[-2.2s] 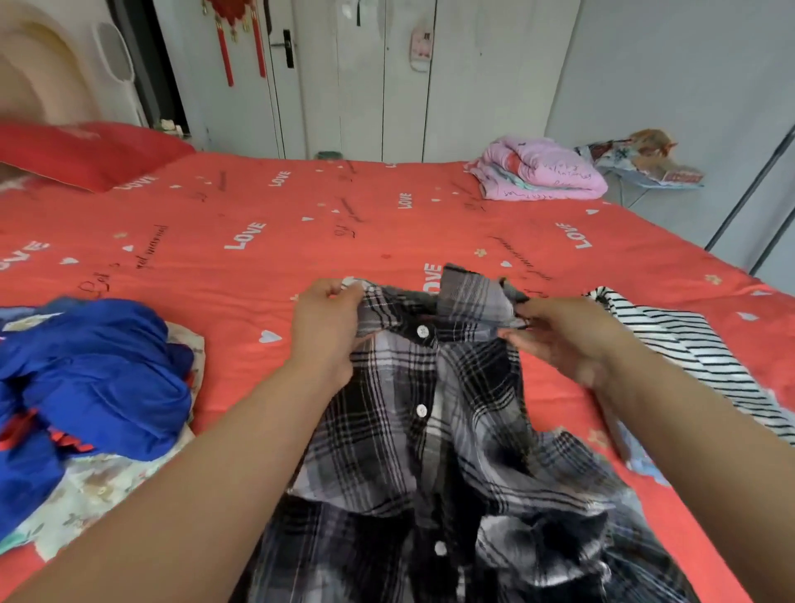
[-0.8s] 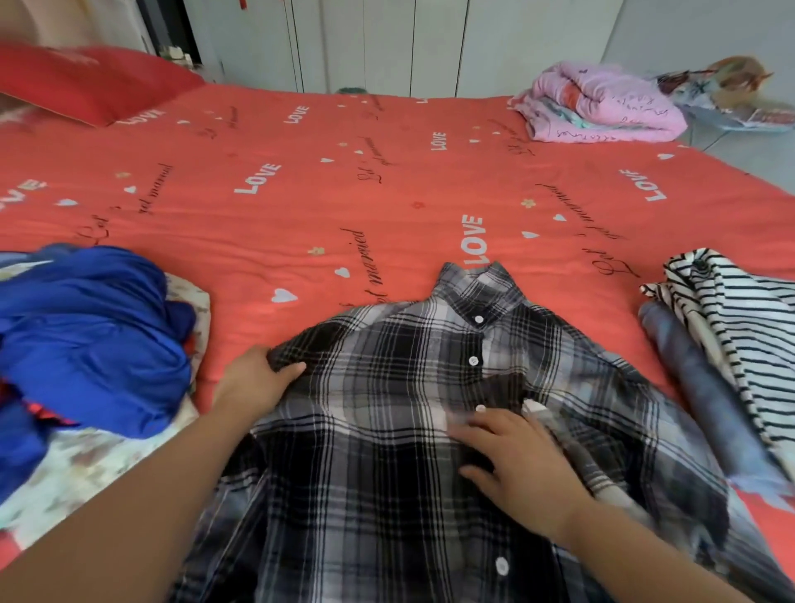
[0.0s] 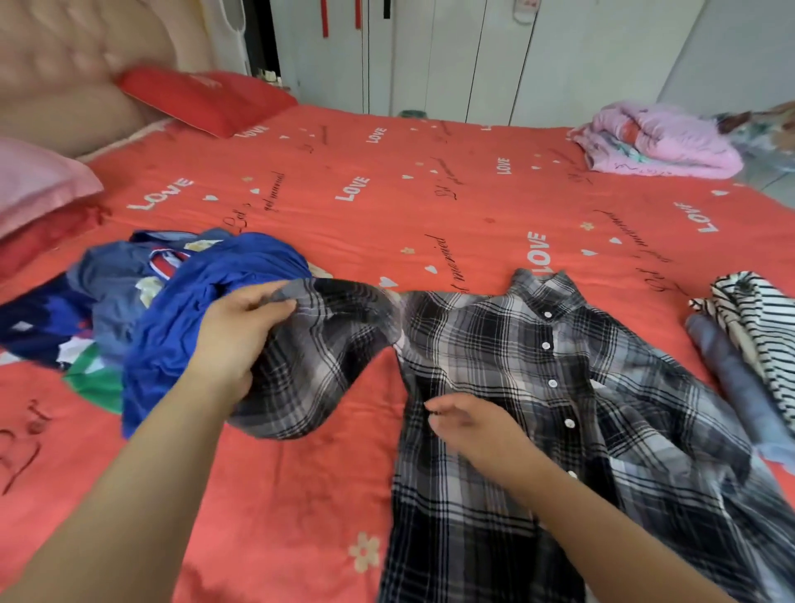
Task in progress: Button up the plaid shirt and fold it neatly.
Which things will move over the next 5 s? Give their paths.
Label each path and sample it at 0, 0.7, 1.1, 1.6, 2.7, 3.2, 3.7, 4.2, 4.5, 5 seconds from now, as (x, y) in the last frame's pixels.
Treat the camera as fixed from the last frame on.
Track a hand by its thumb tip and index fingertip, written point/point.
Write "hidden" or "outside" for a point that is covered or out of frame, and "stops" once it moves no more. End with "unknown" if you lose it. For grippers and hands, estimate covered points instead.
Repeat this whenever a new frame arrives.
black and grey plaid shirt: (547, 460) (552, 474) (544, 483) (572, 485) (526, 444) (537, 453) (559, 491) (601, 502) (602, 495) (615, 497)
left hand: (295, 299)/(304, 282) (328, 456)/(270, 444) (417, 377)/(439, 347) (473, 454)/(481, 442) (373, 342)/(364, 354) (405, 377)/(388, 351) (579, 506)/(572, 444) (650, 584)/(639, 514) (619, 588)/(630, 522) (637, 581)/(669, 565)
right hand: (430, 413)/(419, 405) (421, 446)/(418, 417) (469, 325)/(407, 344) (692, 431)/(676, 419) (444, 298)/(455, 308) (466, 381)/(463, 356) (666, 513)/(655, 469) outside outside (749, 455)/(718, 433)

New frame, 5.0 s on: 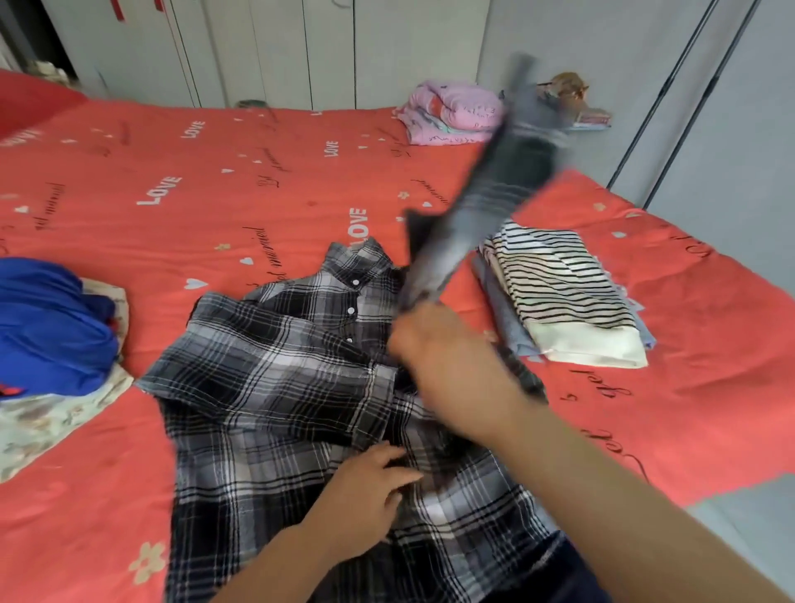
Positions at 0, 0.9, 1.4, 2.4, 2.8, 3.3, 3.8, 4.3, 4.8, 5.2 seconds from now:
black and grey plaid shirt: (360, 423) (361, 407) (388, 385) (354, 418) (386, 441) (369, 452) (367, 463) (366, 478) (365, 470) (361, 420)
left hand: (402, 484)/(429, 462) (346, 342)/(331, 317) (418, 243)/(420, 234) (455, 436)/(448, 391) (455, 558)/(449, 472) (235, 523)/(195, 501) (191, 522)/(185, 534) (143, 586)/(87, 582) (236, 501)/(221, 461) (299, 360)/(293, 332)
right hand: (425, 356)/(404, 345) (431, 403)/(420, 393) (515, 335)/(505, 321) (534, 455)/(537, 430) (651, 531)/(650, 548) (539, 509)/(537, 509) (593, 486)/(587, 509) (595, 527)/(616, 565) (508, 463)/(518, 422) (443, 354)/(429, 324)

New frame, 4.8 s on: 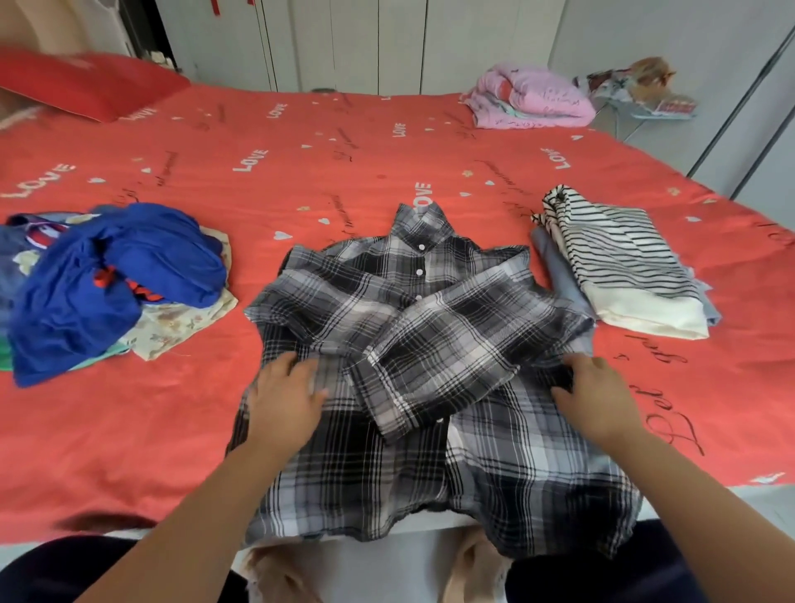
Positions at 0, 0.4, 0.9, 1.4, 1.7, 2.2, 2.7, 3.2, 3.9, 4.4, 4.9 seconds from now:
black and grey plaid shirt: (429, 379) (423, 348) (422, 329) (418, 322) (407, 402) (417, 411) (427, 411) (417, 310) (394, 324) (387, 324) (396, 302)
left hand: (324, 386)/(312, 356) (375, 290)/(370, 269) (375, 266)/(352, 223) (347, 232)/(345, 228) (305, 442)/(295, 435) (388, 407)/(389, 410) (350, 340)/(337, 305) (351, 245)/(331, 195) (465, 313)/(463, 293) (495, 307)/(492, 312) (456, 240)/(459, 255)
right hand: (558, 391)/(570, 359) (501, 300)/(490, 274) (476, 277)/(489, 232) (540, 258)/(527, 238) (589, 439)/(555, 427) (466, 402)/(459, 403) (503, 345)/(507, 316) (478, 229)/(495, 200) (539, 338)/(568, 321) (528, 312)/(519, 307) (459, 213)/(454, 205)

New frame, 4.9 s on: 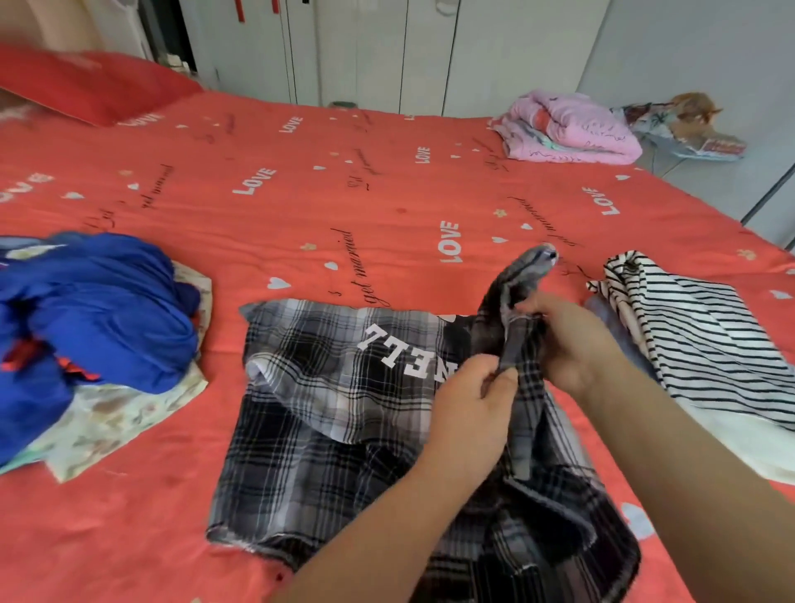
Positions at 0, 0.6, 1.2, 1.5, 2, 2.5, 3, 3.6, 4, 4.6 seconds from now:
black and grey plaid shirt: (416, 448) (278, 448) (309, 404) (326, 380) (286, 412) (293, 457) (302, 418) (327, 409) (297, 419) (319, 424)
left hand: (514, 366)/(519, 393) (224, 452)/(229, 466) (316, 295)/(296, 306) (334, 290)/(329, 293) (262, 351)/(227, 341) (211, 485)/(217, 431) (301, 396)/(294, 354) (316, 346)/(298, 316) (300, 435)/(293, 399) (295, 390)/(279, 347)
right hand: (512, 310)/(507, 300) (335, 439)/(329, 403) (387, 421)/(383, 389) (392, 416)/(383, 383) (358, 418)/(369, 372) (439, 480)/(410, 428) (356, 354)/(346, 319) (364, 340)/(369, 316) (343, 461)/(357, 423) (384, 382)/(390, 349)

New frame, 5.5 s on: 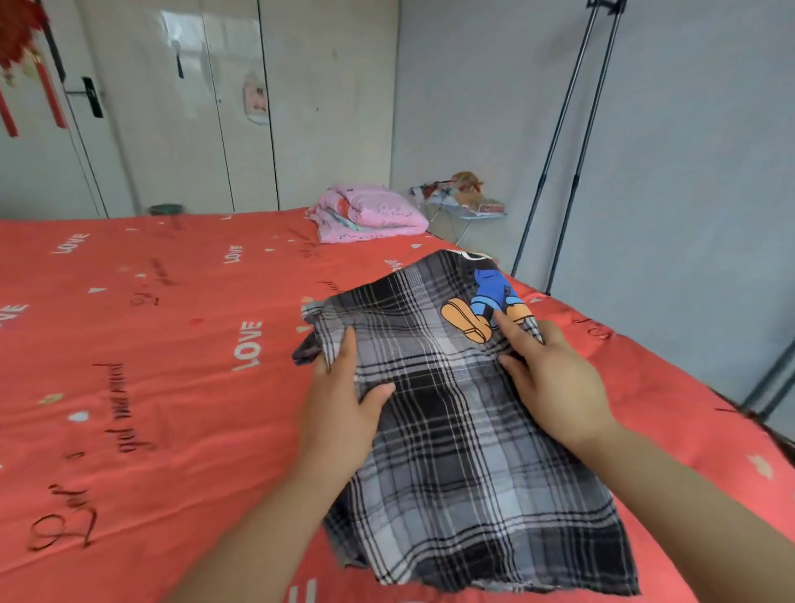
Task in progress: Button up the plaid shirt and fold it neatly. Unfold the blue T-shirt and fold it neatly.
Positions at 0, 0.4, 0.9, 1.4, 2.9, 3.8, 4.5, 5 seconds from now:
black and grey plaid shirt: (460, 423) (465, 431) (465, 432) (489, 380) stops
blue Ultraman T-shirt with red trim: outside outside outside outside outside outside (119, 571) (129, 515)
left hand: (392, 374)/(348, 312) (453, 384)/(421, 343) (456, 408)/(437, 359) (177, 525)/(168, 449) outside outside outside outside
right hand: (503, 352)/(493, 307) (481, 375)/(483, 346) (484, 397)/(489, 371) (224, 507)/(223, 432) outside (130, 602)/outside (265, 506)/(301, 478) (270, 471)/(283, 470)

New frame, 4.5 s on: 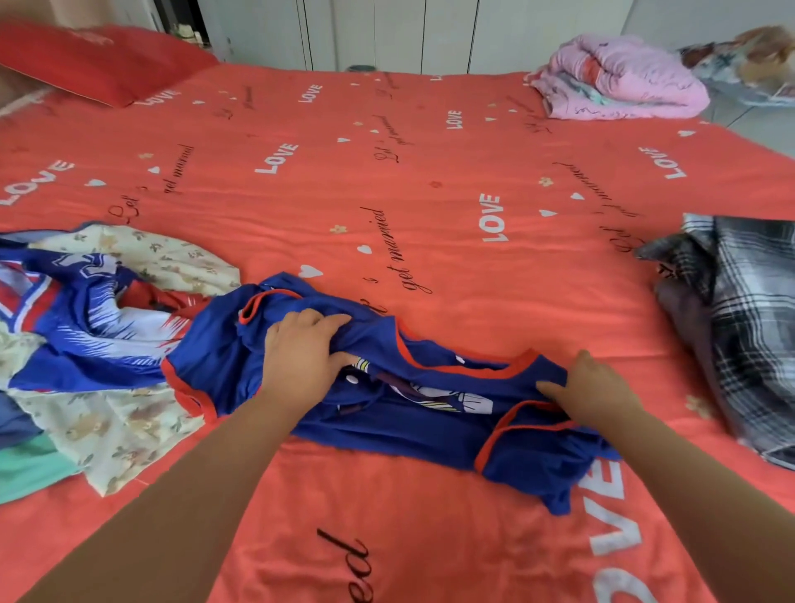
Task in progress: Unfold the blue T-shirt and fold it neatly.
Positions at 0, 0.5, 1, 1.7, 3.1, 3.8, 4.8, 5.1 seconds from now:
blue Ultraman T-shirt with red trim: (391, 385) (470, 370) hidden hidden hidden (468, 257) (439, 334) (443, 333)
left hand: (350, 347)/(341, 309) (312, 195)/(305, 197) unknown
right hand: (542, 384)/(576, 370) (684, 363)/(704, 368) unknown

